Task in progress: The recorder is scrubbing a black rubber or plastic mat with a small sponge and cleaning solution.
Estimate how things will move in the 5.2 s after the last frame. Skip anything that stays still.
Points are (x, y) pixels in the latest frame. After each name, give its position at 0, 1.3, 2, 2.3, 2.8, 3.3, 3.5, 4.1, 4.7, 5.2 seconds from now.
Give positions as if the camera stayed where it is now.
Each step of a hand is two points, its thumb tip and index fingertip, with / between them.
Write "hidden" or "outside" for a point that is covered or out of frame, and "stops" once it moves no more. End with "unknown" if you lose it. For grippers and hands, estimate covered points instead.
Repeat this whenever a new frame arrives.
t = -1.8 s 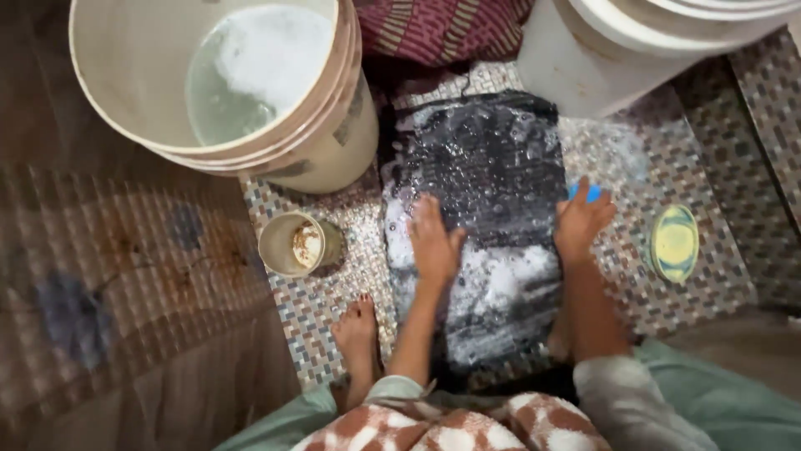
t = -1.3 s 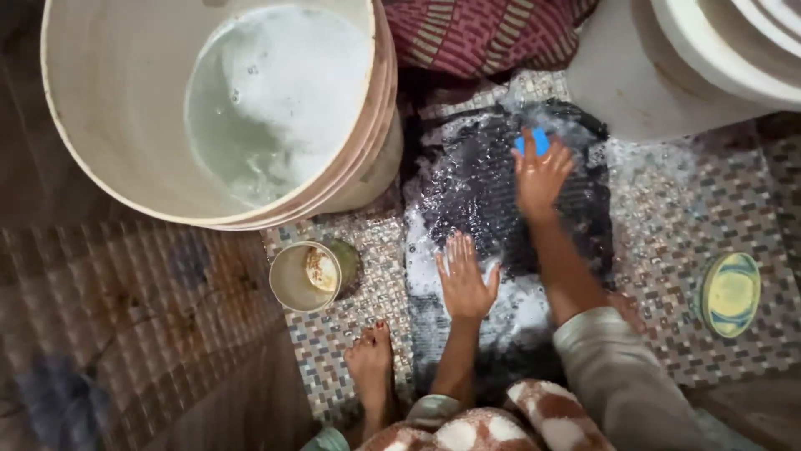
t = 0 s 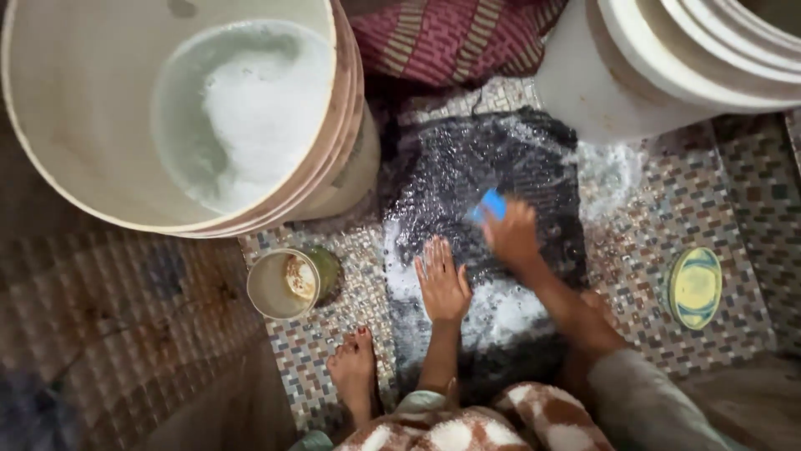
blue soap bar: (491, 208) (452, 208) (642, 206) (678, 152) (660, 155) stops
yellow oval scrub brush: (695, 287) (695, 287) (695, 287) (695, 287) (695, 287) (695, 287) (695, 287) (668, 243) (577, 234) (562, 244)
dark soapy fabric mat: (486, 248) (486, 248) (486, 248) (486, 248) (486, 248) (486, 248) (486, 248) (486, 248) (477, 233) (482, 234)
left hand: (463, 265)/(443, 239) (458, 265)/(437, 234) (460, 272)/(446, 239) (464, 285)/(446, 248) (460, 287)/(445, 252) (463, 282)/(448, 248) (495, 297)/(488, 257) (476, 264)/(445, 220) (538, 329)/(551, 303) (541, 337)/(553, 316)
right hand: (483, 226)/(483, 202) (451, 220)/(436, 210) (612, 193)/(643, 183) (633, 147)/(698, 124) (533, 189)/(564, 162) (524, 213)/(554, 188) (545, 229)/(538, 220) (629, 254)/(687, 217) (549, 232)/(564, 200) (540, 236)/(562, 209)

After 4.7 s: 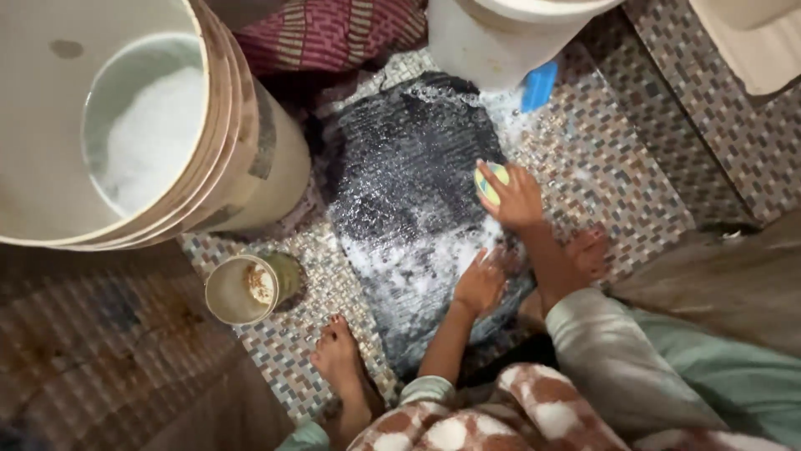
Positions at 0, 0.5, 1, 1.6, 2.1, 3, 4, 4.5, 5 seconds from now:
yellow oval scrub brush: (493, 184) (490, 200) (423, 237) (467, 196) (462, 237) (398, 231) (438, 177) (364, 194) (351, 204)
left hand: (503, 290)/(509, 263) (506, 297)/(513, 275) (404, 259)/(372, 243) (414, 268)/(372, 251) (426, 278)/(375, 253) (437, 275)/(372, 259) (440, 277)/(367, 258) (439, 271)/(365, 255) (436, 265)/(369, 246)
right hand: (479, 193)/(479, 160) (477, 202)/(487, 172) (428, 252)/(420, 227) (465, 211)/(493, 185) (451, 249)/(471, 227) (397, 245)/(392, 226) (436, 183)/(438, 161) (377, 207)/(383, 173) (371, 220)/(346, 201)

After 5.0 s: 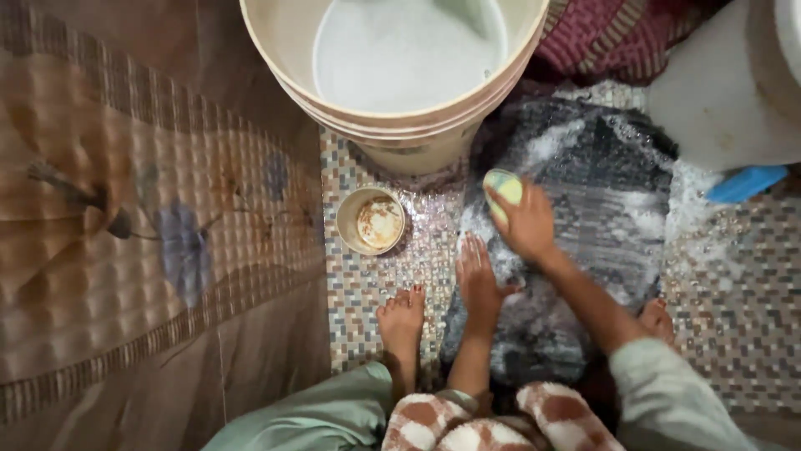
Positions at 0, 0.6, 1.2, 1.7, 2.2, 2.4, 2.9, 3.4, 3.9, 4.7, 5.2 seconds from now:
yellow oval scrub brush: (503, 193) (548, 222) (555, 239) (584, 213) (554, 204) (523, 209) (496, 209) (492, 205) (449, 230) (588, 134) (549, 122)
dark soapy fabric mat: (563, 238) (556, 249) (526, 257) (528, 245) stops
left hand: (520, 288)/(470, 236) (513, 286)/(493, 264) (510, 272)/(499, 261) (506, 278)/(480, 243) (505, 275)/(476, 240) (502, 274)/(470, 241) (492, 281)/(468, 248) (497, 280)/(468, 248) (490, 277)/(477, 247) (502, 270)/(471, 238) (509, 270)/(478, 238)
right hand: (494, 215)/(486, 186) (534, 236)/(546, 207) (533, 254)/(551, 231) (558, 227)/(591, 223) (543, 217)/(570, 210) (513, 222)/(533, 209) (492, 227)/(495, 202) (488, 221)/(507, 208) (473, 217)/(491, 203) (557, 145)/(569, 121) (527, 144)/(534, 115)

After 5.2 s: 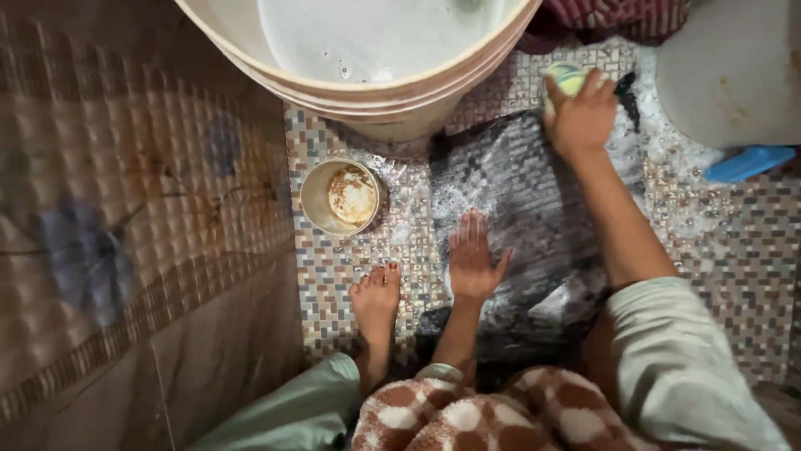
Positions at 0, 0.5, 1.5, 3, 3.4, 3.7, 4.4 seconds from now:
yellow oval scrub brush: (567, 88) (465, 158) (502, 202) (564, 180) (591, 201) (451, 215) (450, 194)
dark soapy fabric mat: (532, 223) (532, 223) (526, 246) (532, 230) (550, 239) (562, 233) (562, 233)
left hand: (510, 251)/(479, 215) (510, 260)/(477, 226) (492, 257)/(464, 229) (510, 279)/(476, 220) (511, 316)/(494, 253) (507, 326)/(497, 262) (506, 310)/(505, 259)
right hand: (539, 113)/(550, 79) (472, 178)/(482, 161) (487, 215)/(500, 183) (541, 196)/(563, 165) (561, 207)/(595, 188) (450, 238)/(435, 212) (453, 215)/(435, 192)

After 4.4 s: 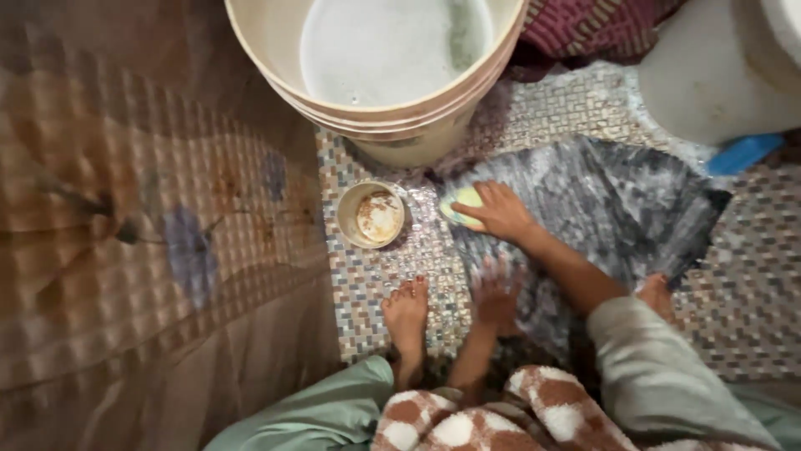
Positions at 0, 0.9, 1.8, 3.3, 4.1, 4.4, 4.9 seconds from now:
yellow oval scrub brush: (464, 207) (667, 251) (657, 283) (482, 220) (638, 192) (455, 217) (530, 211)
dark soapy fabric mat: (576, 236) (553, 232) (552, 242) (564, 283) (574, 274) stops
left hand: (528, 316)/(522, 266) (512, 292)/(517, 274) (471, 274)/(471, 253) (462, 281)/(432, 216) (459, 272)/(431, 205) (443, 239)/(435, 208) (465, 275)/(433, 209)
right hand: (469, 226)/(450, 205) (673, 242)/(700, 246) (641, 285)/(666, 276) (467, 241)/(473, 213) (610, 197)/(628, 183) (462, 236)/(471, 214) (518, 232)/(531, 232)

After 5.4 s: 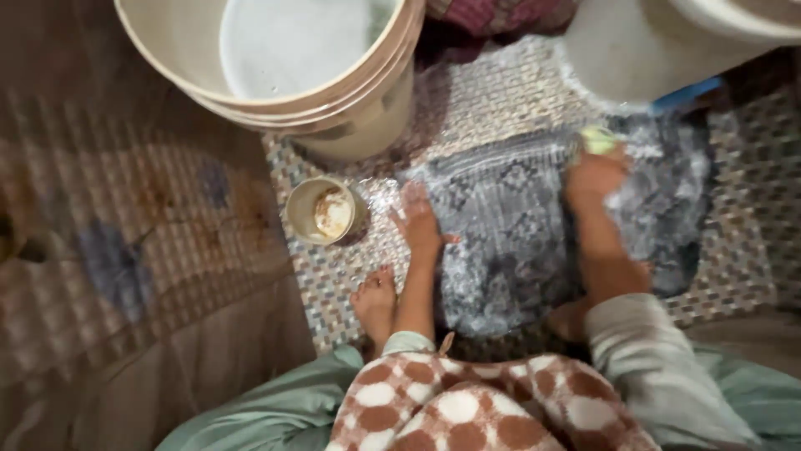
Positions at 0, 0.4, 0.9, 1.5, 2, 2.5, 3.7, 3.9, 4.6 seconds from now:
yellow oval scrub brush: (598, 144) (565, 142) (487, 167) (607, 141) (457, 209) (437, 206) (560, 203) (514, 211) (569, 185)
dark soapy fabric mat: (557, 219) (557, 219) (557, 219) (550, 218) (550, 231) (550, 231) (532, 230) (534, 213) (543, 197)
left hand: (458, 243)/(416, 184) (453, 245)/(410, 186) (454, 247)/(402, 194) (456, 263)/(397, 217) (458, 273)/(407, 218) (421, 244)/(407, 213) (448, 255)/(399, 191) (429, 235)/(391, 160) (436, 223)/(423, 197)
right hand: (547, 172)/(564, 151) (543, 159)/(557, 138) (480, 191)/(494, 178) (580, 159)/(598, 128) (445, 226)/(453, 207) (438, 223)/(444, 210) (541, 215)/(569, 201) (496, 229)/(506, 202) (538, 199)/(577, 179)

